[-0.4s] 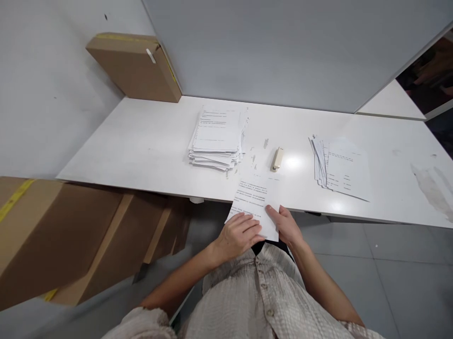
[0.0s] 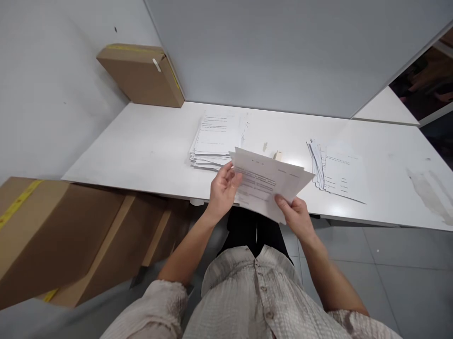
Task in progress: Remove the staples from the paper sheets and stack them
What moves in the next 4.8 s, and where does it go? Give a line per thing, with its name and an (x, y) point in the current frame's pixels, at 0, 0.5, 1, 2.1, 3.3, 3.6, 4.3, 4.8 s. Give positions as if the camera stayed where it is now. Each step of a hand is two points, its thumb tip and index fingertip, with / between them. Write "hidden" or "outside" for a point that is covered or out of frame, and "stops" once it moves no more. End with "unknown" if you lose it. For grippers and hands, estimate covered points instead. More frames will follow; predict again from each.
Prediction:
beige stapler: (278, 155) (278, 155) (278, 155) (278, 155) (269, 156) (271, 158) (276, 161) (276, 161)
white sheets with printed text: (265, 184) (272, 174) (277, 182) (283, 205) (278, 200) (280, 202) (278, 216) (305, 210)
left hand: (240, 174)/(238, 160) (250, 167)/(253, 157) (251, 171)/(253, 163) (272, 187)/(276, 186) (271, 187)/(274, 186) (271, 187)/(275, 186) (269, 197)/(272, 195) (287, 207)/(294, 197)
right hand: (277, 196)/(271, 190) (283, 179)/(282, 169) (289, 186)/(287, 181) (302, 198)/(302, 198) (264, 149)/(264, 148) (263, 150)/(265, 147) (308, 163)/(304, 167) (330, 210)/(331, 210)

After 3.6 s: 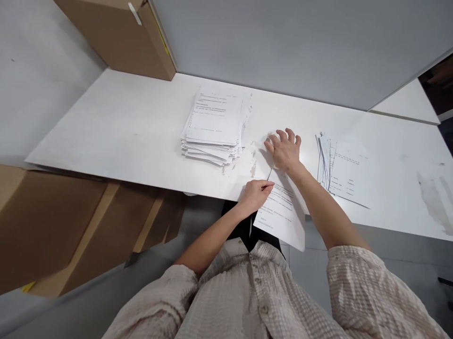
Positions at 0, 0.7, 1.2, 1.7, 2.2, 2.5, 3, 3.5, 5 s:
beige stapler: (276, 153) (286, 160) stops
white sheets with printed text: (282, 207) (279, 220) (310, 219) (350, 174) (336, 169) (341, 169) stops
white sheets with printed text: (215, 117) (215, 117) (215, 117) (215, 117) (215, 117) (215, 117) (219, 121) (244, 191) (255, 200)
left hand: (272, 186)/(276, 184) (269, 198)/(273, 195) (290, 214)/(300, 204) (234, 179)/(240, 173) (230, 168)/(234, 162) (219, 144)/(219, 132) (218, 147)/(220, 148) (231, 182)/(234, 179) (232, 193)/(224, 175)
right hand: (267, 142)/(269, 138) (319, 164)/(312, 167) (335, 217)/(335, 216) (370, 164)/(376, 165) (318, 162)/(349, 154) (326, 162)/(353, 150) (263, 190)/(258, 187) (263, 193)/(261, 196) (272, 206)/(268, 201)

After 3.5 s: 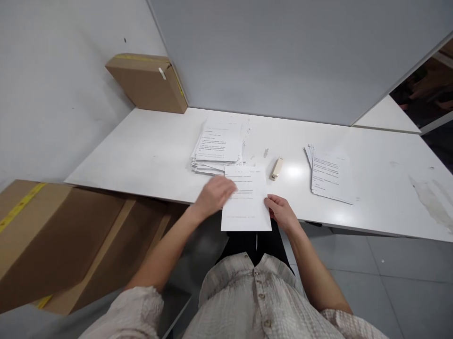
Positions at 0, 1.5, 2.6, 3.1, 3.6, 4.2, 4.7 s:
white sheets with printed text: (246, 198) (256, 205) (274, 184) (271, 205) (280, 212) (279, 209) (276, 210)
left hand: (234, 190)/(237, 188) (236, 200)/(228, 185) (249, 177)/(252, 173) (256, 185)/(251, 175) (269, 192)/(271, 191) stops
right hand: (263, 199)/(262, 203) (272, 210)/(269, 207) (290, 189)/(288, 183) (289, 200)/(287, 199) (297, 203)/(296, 205) (304, 178)/(310, 173) (266, 156)/(268, 153)

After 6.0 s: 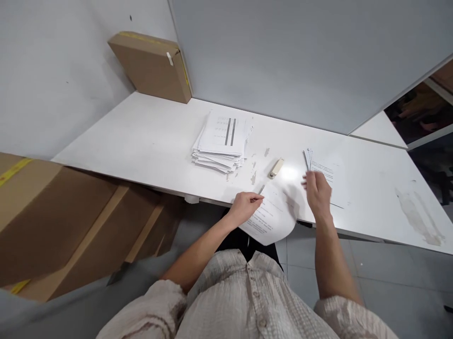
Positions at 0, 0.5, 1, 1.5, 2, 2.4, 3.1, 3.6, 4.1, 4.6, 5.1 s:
white sheets with printed text: (273, 213) (311, 200) (329, 183) stops
white sheets with text and dark bars: (224, 133) (224, 133) (224, 133) (227, 134) (250, 175) (249, 204) (249, 205) (257, 204) (274, 179) (274, 180) (273, 216)
left hand: (261, 200)/(265, 198) (279, 198)/(283, 191) (227, 157)/(227, 150) (220, 153)/(222, 157) (238, 200)/(242, 198) (224, 157)/(226, 154) (229, 172)/(232, 170) (242, 214)/(243, 201) (248, 171)/(250, 162) (251, 169)/(254, 170) (261, 195)/(262, 192)
right hand: (309, 174)/(302, 176) (332, 203)/(333, 204) (343, 171)/(349, 171) (272, 189)/(269, 183) (264, 176)/(252, 180) (263, 200)/(256, 200) (265, 199)/(256, 200) (267, 207)/(261, 202) (280, 188)/(276, 181) (281, 188)/(278, 185) (284, 214)/(280, 211)

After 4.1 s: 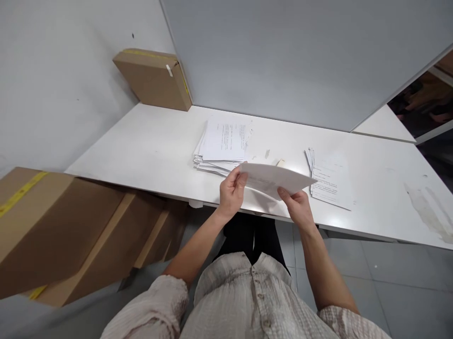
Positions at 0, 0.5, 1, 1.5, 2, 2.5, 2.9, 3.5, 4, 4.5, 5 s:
white sheets with text and dark bars: (273, 181) (274, 181) (275, 218) (278, 214) (275, 208) (275, 208) (274, 208) (274, 208) (283, 227) (335, 180) (332, 181)
left hand: (246, 174)/(248, 165) (249, 172)/(253, 172) (262, 197)/(263, 194) (269, 190)/(272, 190) (269, 189)/(272, 190) (268, 189)/(272, 191) (268, 189)/(271, 191) (268, 190)/(272, 190) (271, 199)/(275, 197) (245, 172)/(247, 168) (228, 160)/(231, 157)
right hand: (280, 189)/(276, 183) (281, 189)/(278, 186) (286, 215)/(283, 212) (290, 211)/(287, 209) (307, 174)/(308, 172) (266, 156)/(267, 154) (264, 159)/(266, 158) (267, 154)/(267, 150) (312, 226)/(306, 227) (354, 173)/(356, 174) (293, 187)/(291, 180)

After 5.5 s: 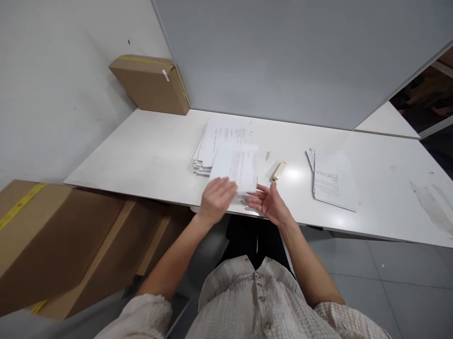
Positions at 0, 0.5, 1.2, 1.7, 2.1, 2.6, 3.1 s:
white sheets with sideways text: (236, 168) (254, 209) (253, 208) (252, 211) (256, 216) (275, 185) (278, 190)
left hand: (235, 192)/(240, 189) (229, 165)/(231, 155) (227, 163)/(231, 162) (234, 186)/(237, 185) (257, 251)/(259, 243) (239, 177)/(240, 165) (252, 182)/(252, 176)
right hand: (268, 182)/(252, 186) (267, 207)/(262, 208) (264, 208)/(258, 208) (264, 209)/(258, 210) (268, 217)/(260, 211) (289, 203)/(281, 191) (290, 198)/(285, 192)

